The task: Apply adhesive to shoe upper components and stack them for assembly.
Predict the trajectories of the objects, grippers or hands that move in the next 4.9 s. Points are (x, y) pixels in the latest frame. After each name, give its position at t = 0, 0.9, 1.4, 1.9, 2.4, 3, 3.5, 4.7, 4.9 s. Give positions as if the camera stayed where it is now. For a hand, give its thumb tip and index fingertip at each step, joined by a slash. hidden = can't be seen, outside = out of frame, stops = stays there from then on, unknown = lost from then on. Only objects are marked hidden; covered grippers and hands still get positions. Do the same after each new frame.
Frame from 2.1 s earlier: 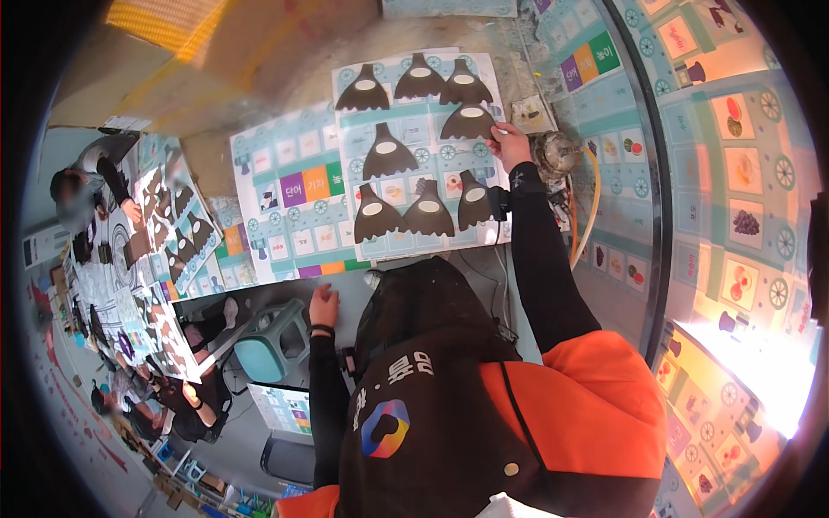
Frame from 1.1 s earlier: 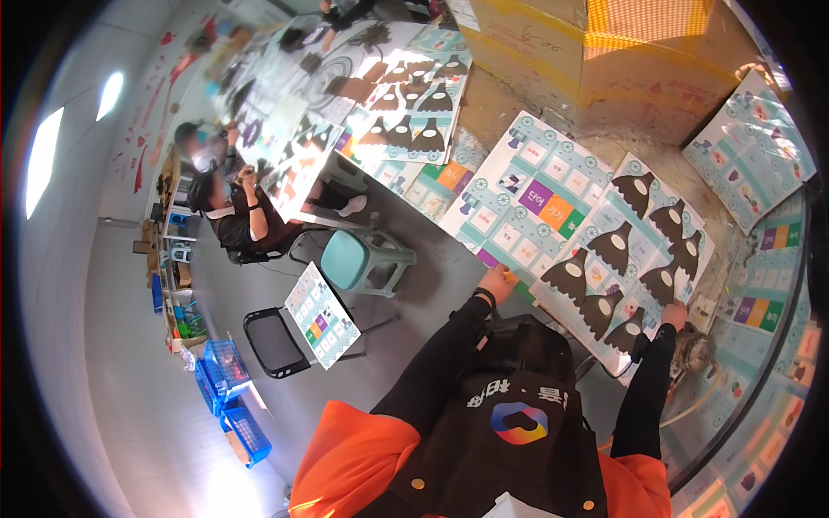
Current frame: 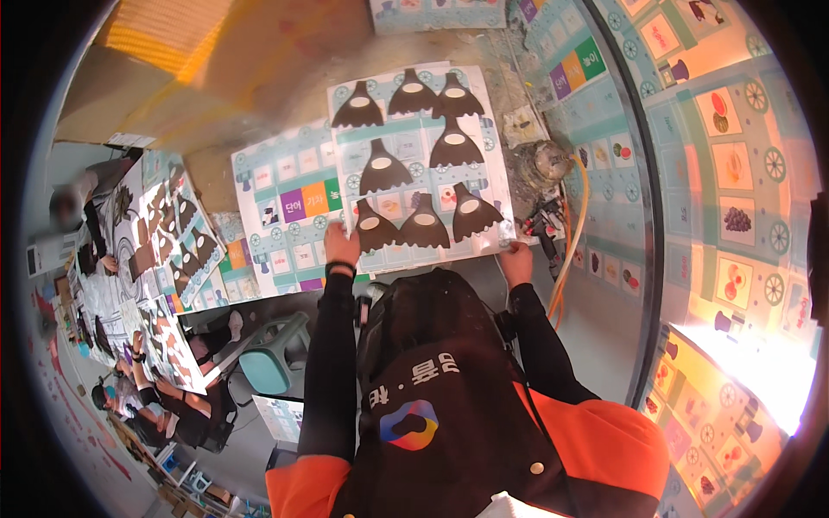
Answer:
printed board with eight brown shoe pieces: (417, 166) (416, 163) (422, 150) (409, 207) (236, 323) (244, 332) (216, 335) (273, 364) (273, 362)
brown scalloped shoe piece with white oval: (455, 146) (453, 145) (494, 105) (399, 145) (256, 232) (214, 278) (201, 295) (251, 357) (252, 358)
left hand: (355, 232)/(342, 225) (333, 282)/(324, 278) (336, 269)/(333, 261) (322, 300)/(319, 292) (307, 353)/(307, 354) (372, 385)/(369, 386) (369, 387)/(369, 385) (433, 414)/(435, 411) (432, 413)/(434, 409)
right hand: (503, 251)/(513, 243) (484, 241)/(481, 228) (555, 244)/(554, 222) (647, 302)/(659, 263) (399, 344)/(384, 316) (338, 288)/(331, 274) (290, 287)/(283, 279) (302, 331)/(299, 326) (303, 331)/(300, 326)

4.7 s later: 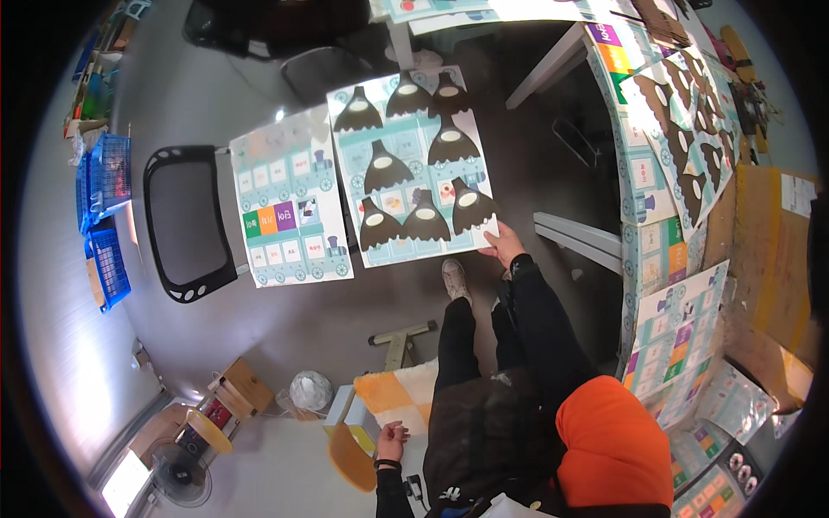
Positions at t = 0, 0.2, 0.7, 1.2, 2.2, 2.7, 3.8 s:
printed board with eight brown shoe pieces: (413, 162) (411, 159) (422, 144) stops
left hand: (399, 427)/(400, 423) (404, 428)/(406, 425) (407, 397)/(407, 394) (482, 267)/(479, 260) (581, 107)/(569, 89) (578, 97)/(565, 95) (599, 103)/(595, 92)
right hand: (485, 233)/(484, 220) (480, 229)/(479, 217) (498, 248)/(501, 237) (636, 273)/(630, 265) (649, 240)/(646, 240) (662, 240)/(658, 239) (670, 243)/(665, 236)

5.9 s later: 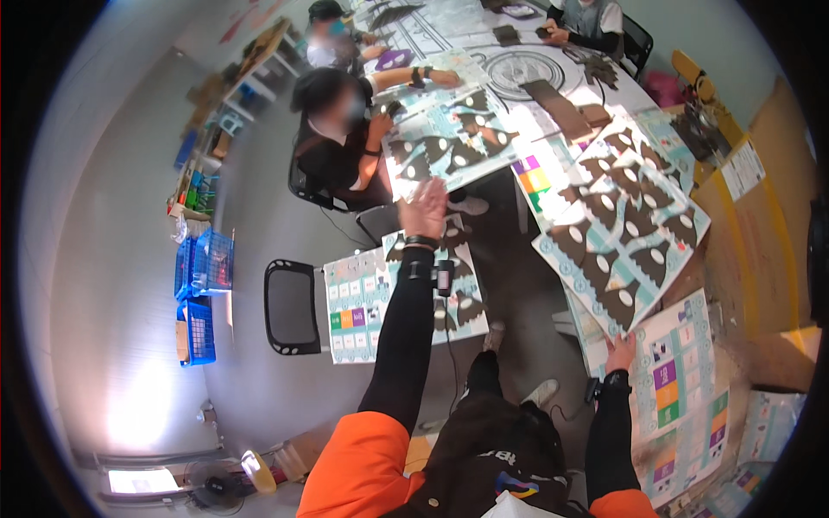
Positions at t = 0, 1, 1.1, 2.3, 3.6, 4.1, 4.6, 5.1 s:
printed board with nine brown shoe pieces: (622, 231) (607, 222) stops
left hand: (391, 195)/(414, 180) (373, 159)/(381, 161) (375, 159)/(382, 161) (390, 178)/(396, 179) (391, 181)/(396, 182) (393, 181)/(397, 182) (390, 178)/(395, 179) (386, 165)/(387, 167)
right hand: (614, 329)/(621, 322) (633, 416)/(634, 410) (632, 418)/(633, 413) (603, 449)/(598, 446) (600, 439)/(598, 437) (599, 439)/(598, 436) (601, 434)/(600, 432) (603, 430)/(602, 428)

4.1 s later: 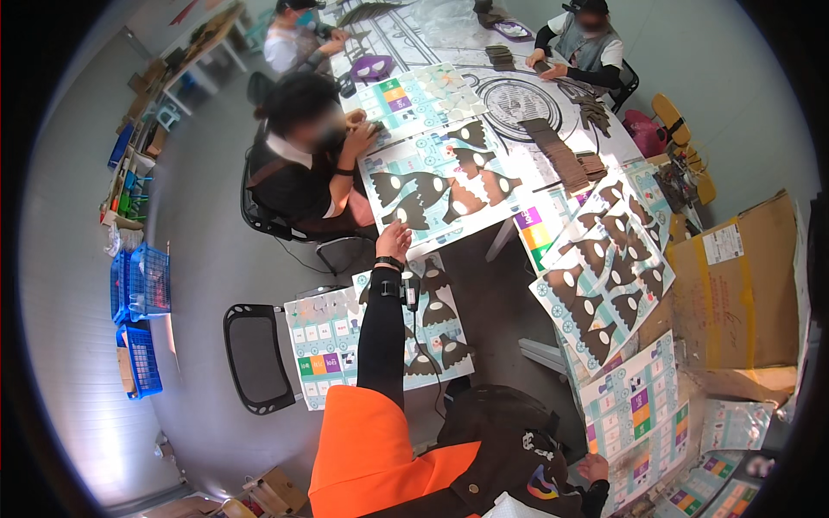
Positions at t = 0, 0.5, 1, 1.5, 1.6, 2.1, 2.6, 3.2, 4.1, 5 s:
stack of brown shoe upper pieces: (372, 131) (372, 131) (372, 131) (372, 131) (372, 131) (333, 171) (612, 421) (661, 496) (670, 482) (636, 424)
left hand: (397, 221)/(400, 220) (395, 218)/(399, 218) (391, 201)/(387, 201) (367, 183)/(315, 186) (364, 182)/(311, 182) (340, 186)/(323, 181) (599, 423)/(600, 402) (647, 508)/(678, 471) (655, 487)/(673, 463) (610, 427)/(627, 409)
right hand: (588, 458)/(585, 456) (589, 454)/(587, 452) (592, 451)/(590, 449) (602, 437)/(603, 430) (603, 435)/(603, 428) (604, 425)/(603, 419) (634, 436)/(626, 408) (654, 491)/(655, 472) (658, 484)/(671, 472) (614, 431)/(628, 421)

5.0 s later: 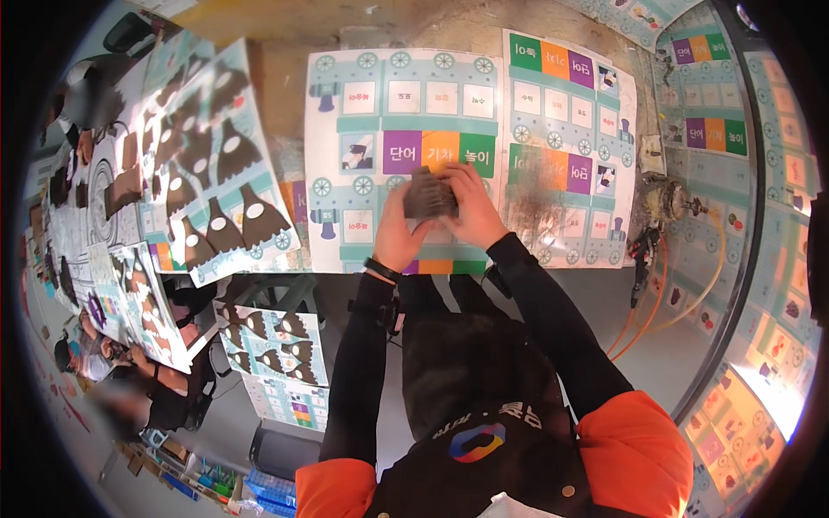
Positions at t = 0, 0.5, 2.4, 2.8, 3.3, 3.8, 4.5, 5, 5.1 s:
stack of brown shoe upper pieces: (430, 196) (433, 211) (524, 331) (571, 277) (627, 195) (605, 154) (592, 145) (607, 151) (602, 153)
left hand: (429, 222)/(411, 183) (441, 219)/(428, 194) (479, 259)/(452, 232) (510, 227)/(491, 199) (525, 186)/(535, 157) (527, 198)/(515, 164) (527, 193)/(513, 161) (502, 196)/(493, 164) (495, 199)/(488, 167)
right hand: (446, 213)/(441, 182) (442, 223)/(432, 185) (504, 276)/(513, 249) (513, 235)/(517, 230) (524, 203)/(516, 215) (547, 194)/(558, 161) (537, 187)/(545, 156) (519, 180)/(534, 147) (516, 180)/(534, 148)

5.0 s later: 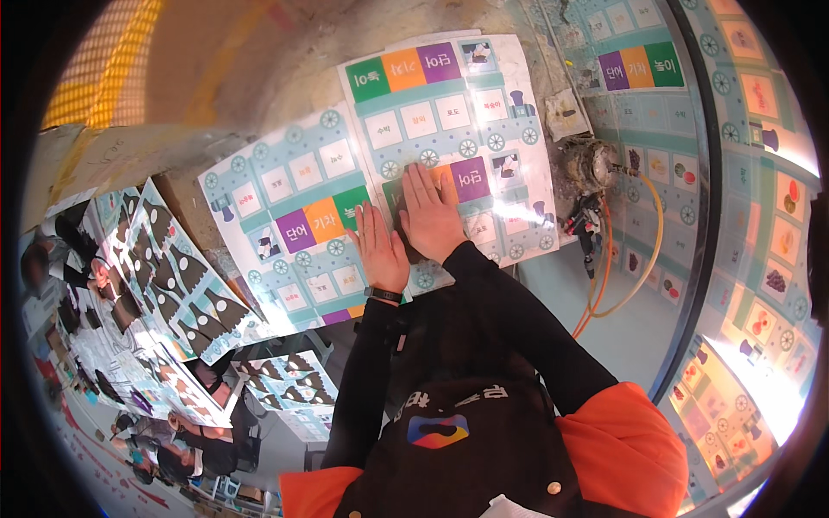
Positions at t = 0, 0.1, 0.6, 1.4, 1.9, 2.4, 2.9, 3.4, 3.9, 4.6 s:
left hand: (394, 234)/(375, 208) (390, 237)/(372, 211) (411, 232)/(393, 204) unknown
right hand: (405, 212)/(409, 174) (403, 213)/(409, 174) (437, 208)/(439, 172) (439, 210)/(436, 175) (432, 220)/(434, 188) (433, 207)/(435, 198) (430, 204)/(434, 198) stops

